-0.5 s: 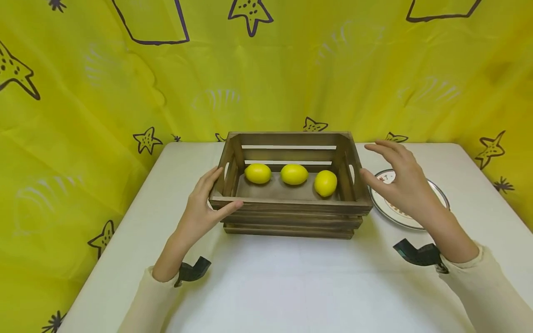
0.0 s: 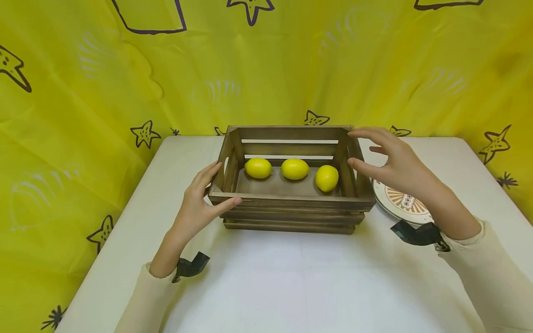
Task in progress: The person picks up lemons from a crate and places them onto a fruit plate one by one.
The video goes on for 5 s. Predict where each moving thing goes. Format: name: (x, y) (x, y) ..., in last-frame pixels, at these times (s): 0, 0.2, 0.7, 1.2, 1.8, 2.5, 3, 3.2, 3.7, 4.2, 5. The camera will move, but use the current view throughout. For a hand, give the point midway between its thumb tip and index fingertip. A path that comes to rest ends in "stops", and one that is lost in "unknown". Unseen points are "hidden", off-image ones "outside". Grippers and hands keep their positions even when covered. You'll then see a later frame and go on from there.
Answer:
right hand: (354, 149) (351, 144) (336, 134) (327, 118) (302, 122) (284, 126) (275, 126) (271, 127) (259, 128) (242, 127) (243, 147)

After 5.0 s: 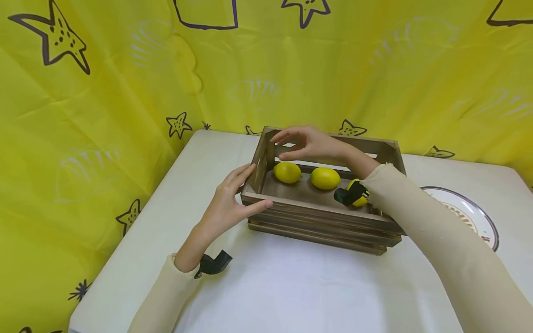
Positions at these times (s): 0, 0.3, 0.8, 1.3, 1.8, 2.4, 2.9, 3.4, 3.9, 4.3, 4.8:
yellow lemon: (287, 172) (287, 172) (287, 172) (288, 176) (288, 179) (286, 179) (291, 188) (293, 187) (290, 182) (290, 173) (298, 162)
right hand: (282, 150) (281, 160) (283, 171) (285, 177) (287, 183) (285, 185) (290, 197) (290, 196) (287, 186) (286, 179) (291, 169)

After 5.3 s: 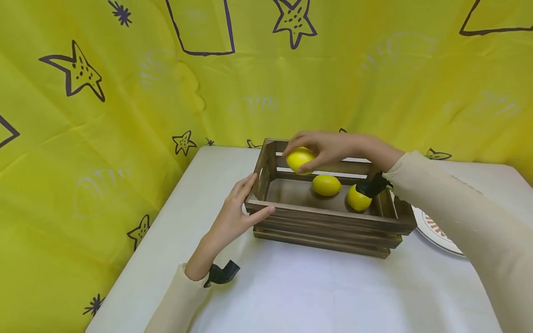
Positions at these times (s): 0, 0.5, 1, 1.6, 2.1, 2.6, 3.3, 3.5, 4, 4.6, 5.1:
yellow lemon: (301, 160) (319, 160) (339, 160) (371, 158) (406, 155) (428, 156) (444, 165) (443, 171) (439, 191) (432, 206) (431, 213)
right hand: (295, 165) (312, 164) (331, 164) (362, 162) (395, 157) (418, 158) (438, 164) (438, 169) (436, 187) (430, 203) (425, 211)

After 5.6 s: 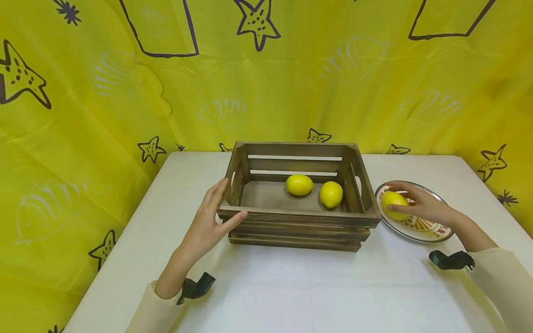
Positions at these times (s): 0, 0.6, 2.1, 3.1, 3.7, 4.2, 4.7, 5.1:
right hand: (394, 197) (399, 188) (386, 169) (360, 158) (347, 143) (329, 135) (308, 129) (297, 132)

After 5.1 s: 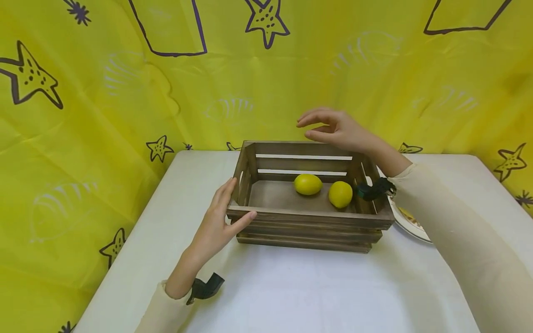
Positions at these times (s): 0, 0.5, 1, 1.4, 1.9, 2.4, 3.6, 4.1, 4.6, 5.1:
yellow lemon: (308, 184) (308, 184) (308, 184) (308, 184) (309, 186) (312, 190) (310, 191) (303, 186) (307, 179) (320, 171)
right hand: (307, 131) (301, 139) (299, 152) (300, 173) (306, 187) (309, 195) (308, 198) (302, 190) (306, 183) (319, 177)

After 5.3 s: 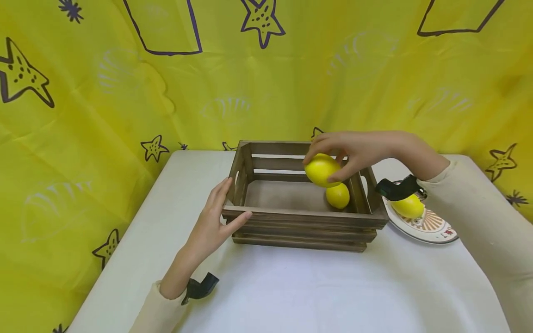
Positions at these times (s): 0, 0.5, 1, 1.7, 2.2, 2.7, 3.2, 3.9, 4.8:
yellow lemon: (323, 170) (354, 165) (387, 164) (406, 192) (402, 207) (402, 213) (401, 211) (404, 209) (404, 205)
right hand: (321, 174) (353, 170) (386, 168) (404, 190) (400, 206) (398, 214) (399, 214) (400, 206) (401, 193)

